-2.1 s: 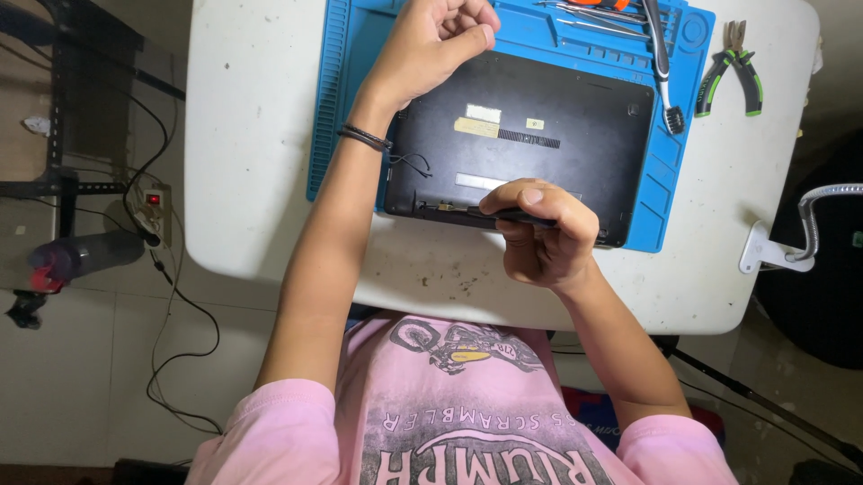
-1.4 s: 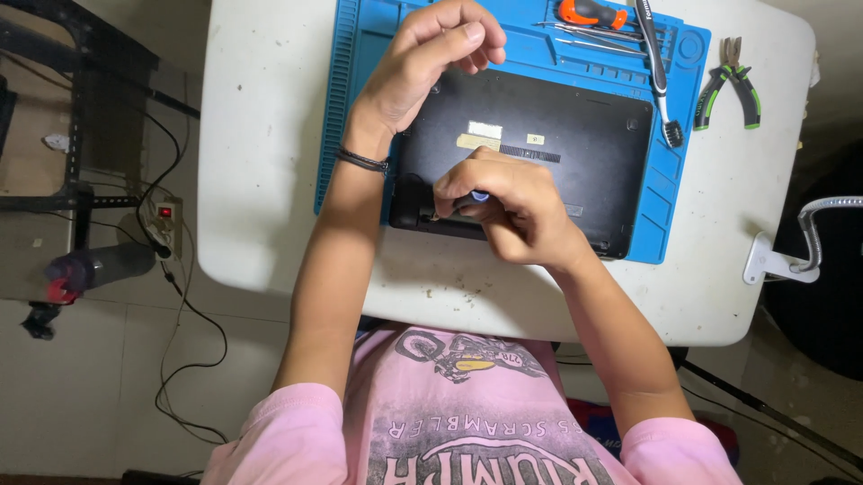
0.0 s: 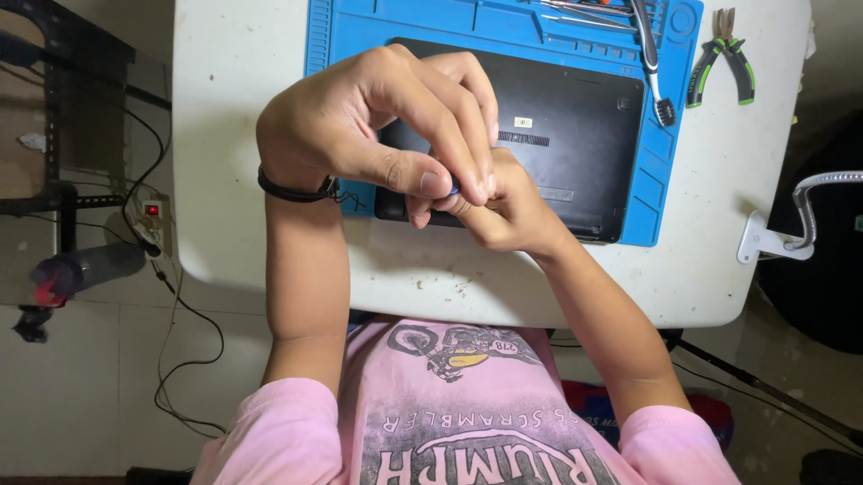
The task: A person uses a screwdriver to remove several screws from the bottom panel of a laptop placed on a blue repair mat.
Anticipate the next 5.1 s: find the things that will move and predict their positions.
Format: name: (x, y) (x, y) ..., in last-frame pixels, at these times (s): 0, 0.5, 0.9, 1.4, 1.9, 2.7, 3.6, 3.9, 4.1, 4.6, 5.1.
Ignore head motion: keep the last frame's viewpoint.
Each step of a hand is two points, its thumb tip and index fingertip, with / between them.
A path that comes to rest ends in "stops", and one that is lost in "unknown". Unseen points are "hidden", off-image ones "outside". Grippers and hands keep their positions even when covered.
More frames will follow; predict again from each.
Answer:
black screwdriver with blue cap: (442, 198) (441, 176) (439, 165) (430, 192) (442, 198) (478, 173) (500, 177) (608, 93) (617, 87) (599, 97) (629, 107)
left hand: (446, 194)/(478, 195) (421, 119)/(461, 98) unknown
right hand: (432, 192)/(417, 214) (435, 185)/(438, 154) (429, 179)/(431, 151) (432, 161)/(447, 161) (450, 171)/(446, 183) (471, 196)/(466, 180) (514, 156)/(523, 157) (643, 67)/(642, 87) (651, 61)/(651, 77) (632, 75)/(631, 90) (659, 91)/(673, 102)

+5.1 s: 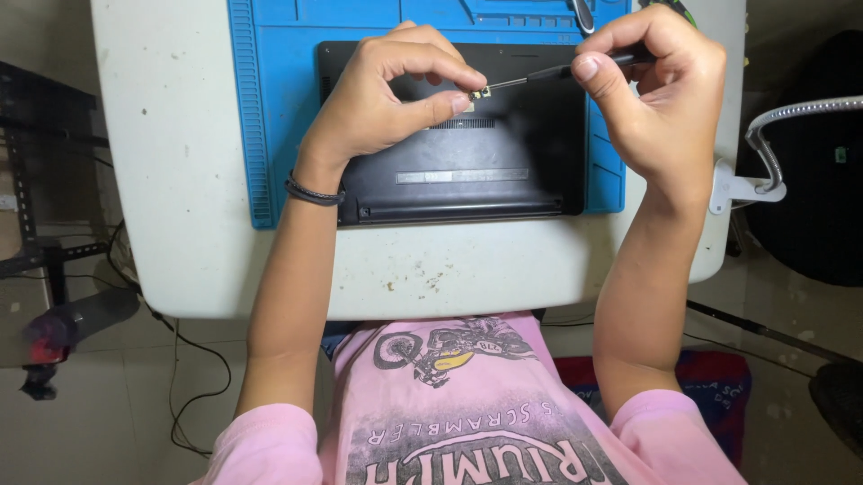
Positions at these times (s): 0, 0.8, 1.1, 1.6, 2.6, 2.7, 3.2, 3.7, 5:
black screwdriver with blue cap: (550, 73) (667, 196) (663, 198) (650, 175) (643, 182) (645, 181) (653, 175) (653, 171) (661, 168)
left hand: (472, 100)/(480, 89) (419, 81)/(418, 86) stops
right hand: (575, 51)/(593, 60) (729, 184)/(716, 181) (713, 187)/(705, 187) (706, 148)/(710, 124) (683, 169)/(665, 174) (674, 175)/(668, 171) (669, 165)/(679, 153) (681, 169)/(674, 149) (695, 146)/(710, 139)

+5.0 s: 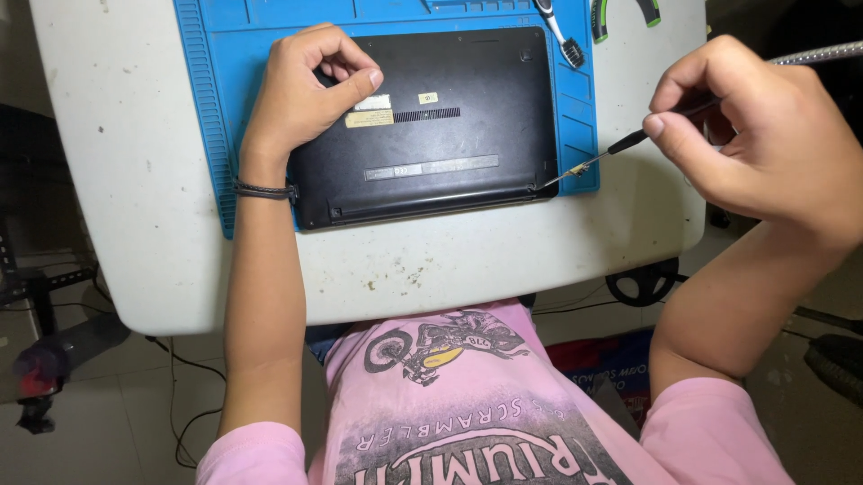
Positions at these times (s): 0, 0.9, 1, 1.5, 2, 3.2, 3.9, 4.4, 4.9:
black laptop: (422, 128) (422, 128) (422, 128) (422, 128) (422, 128) (422, 128) (414, 109) (409, 93) (404, 91)
black screwdriver with blue cap: (626, 143) (577, 71) (562, 71) (541, 83) (572, 80) (572, 176) (550, 158) (542, 139) (650, 176)
left hand: (374, 75)/(371, 80) (435, 105)/(436, 106) (459, 114)/(455, 112) (480, 119)/(486, 109) (467, 117)/(480, 88) (398, 129)/(360, 46) (336, 73)/(271, 28) (327, 52)/(273, 10) (468, 182)/(484, 106)
right hand: (656, 117)/(670, 109) (622, 19)/(659, 15) (605, 22)/(638, 17) (579, 35)/(607, 31) (610, 40)/(651, 24) (613, 72)/(591, 109) (583, 52)/(567, 86) (587, 23)/(565, 52) (729, 177)/(726, 170)

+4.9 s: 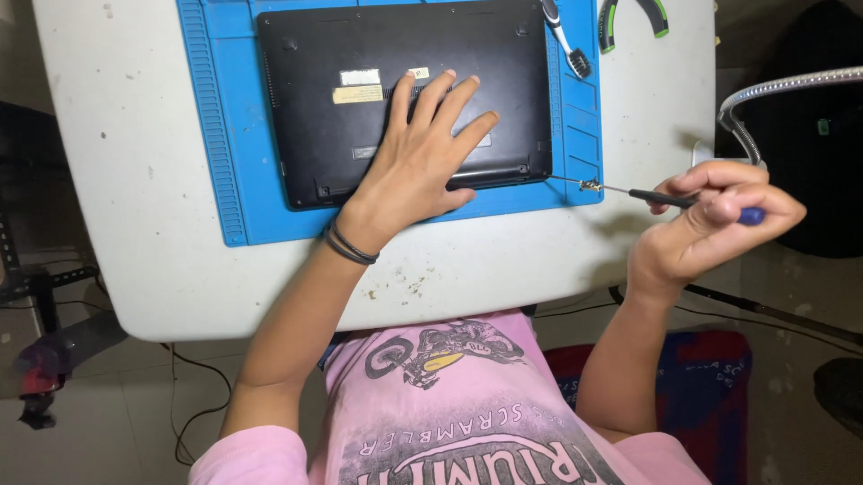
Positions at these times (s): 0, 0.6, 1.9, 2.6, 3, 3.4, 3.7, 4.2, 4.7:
black laptop: (407, 102) (407, 102) (410, 94) (391, 89) stops
black screwdriver with blue cap: (655, 197) (643, 217) (592, 200) (647, 172) (687, 172) (677, 171) (672, 168) (676, 162) (677, 160)
left hand: (471, 192)/(488, 118) (465, 147)/(492, 152) (491, 152)/(498, 164) (490, 135)/(490, 137) (471, 117)/(473, 130) stops
right hand: (736, 202)/(732, 193) (721, 242)/(714, 230) (558, 100)/(554, 110) (682, 123)/(716, 114) (752, 142)/(760, 163) (729, 140)/(769, 166) (702, 148)/(751, 166) (710, 148)/(737, 155) (712, 151)/(747, 150)

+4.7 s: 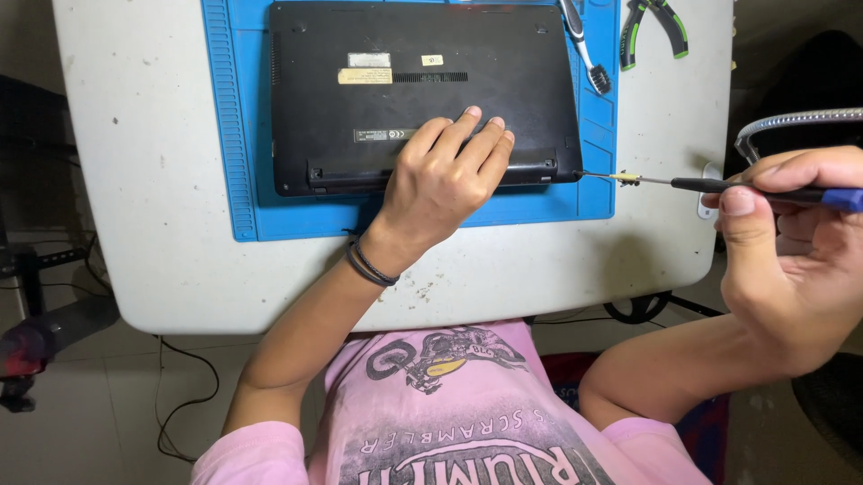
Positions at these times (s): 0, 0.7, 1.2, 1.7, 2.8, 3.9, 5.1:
black screwdriver with blue cap: (704, 186) (700, 183) (699, 186) (695, 182) (688, 183) (682, 184) (687, 162)
left hand: (497, 124)/(498, 139) (499, 126)/(496, 142) (499, 127)/(496, 143) (500, 128)/(493, 143) (499, 129)/(491, 145) (499, 132)/(492, 145) (471, 149)/(516, 155)
right hand: (739, 179)/(775, 181) (752, 176)/(772, 171) (739, 195)/(777, 184) (735, 172)/(774, 179) (725, 169)/(778, 186) (716, 168)/(762, 182) (750, 138)/(781, 152)

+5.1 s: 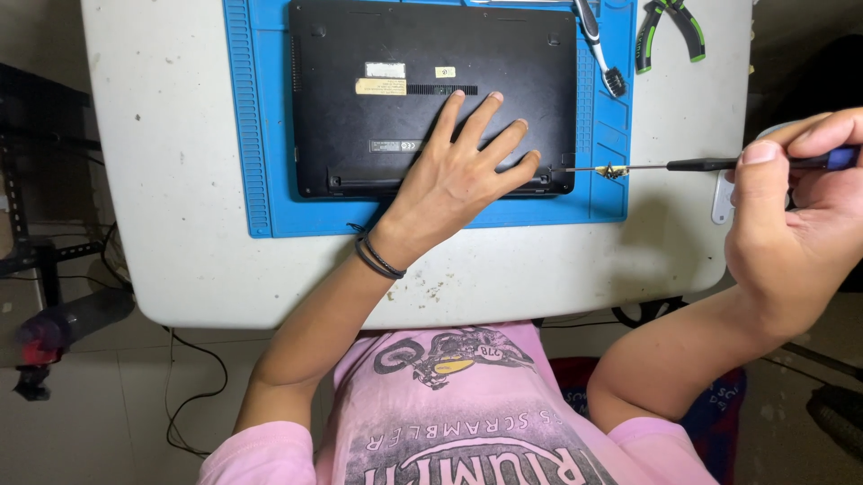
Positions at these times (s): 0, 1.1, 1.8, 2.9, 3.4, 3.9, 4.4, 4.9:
black screwdriver with blue cap: (703, 164) (619, 111) (596, 118) (588, 109) (565, 102) (562, 125) (564, 116) (587, 111)
left hand: (484, 149)/(529, 155) (490, 163)/(548, 157) (482, 182)/(548, 158) (457, 119)/(456, 125) (481, 120)/(486, 96) (286, 73)/(267, 65) (312, 72)/(281, 57) (309, 69)/(292, 100)
right hand: (768, 140)/(799, 155) (634, 96)/(647, 112) (624, 100)/(643, 104) (637, 93)/(663, 97) (620, 77)/(643, 89) (616, 103)/(639, 108) (606, 96)/(628, 98) (623, 94)/(643, 102)

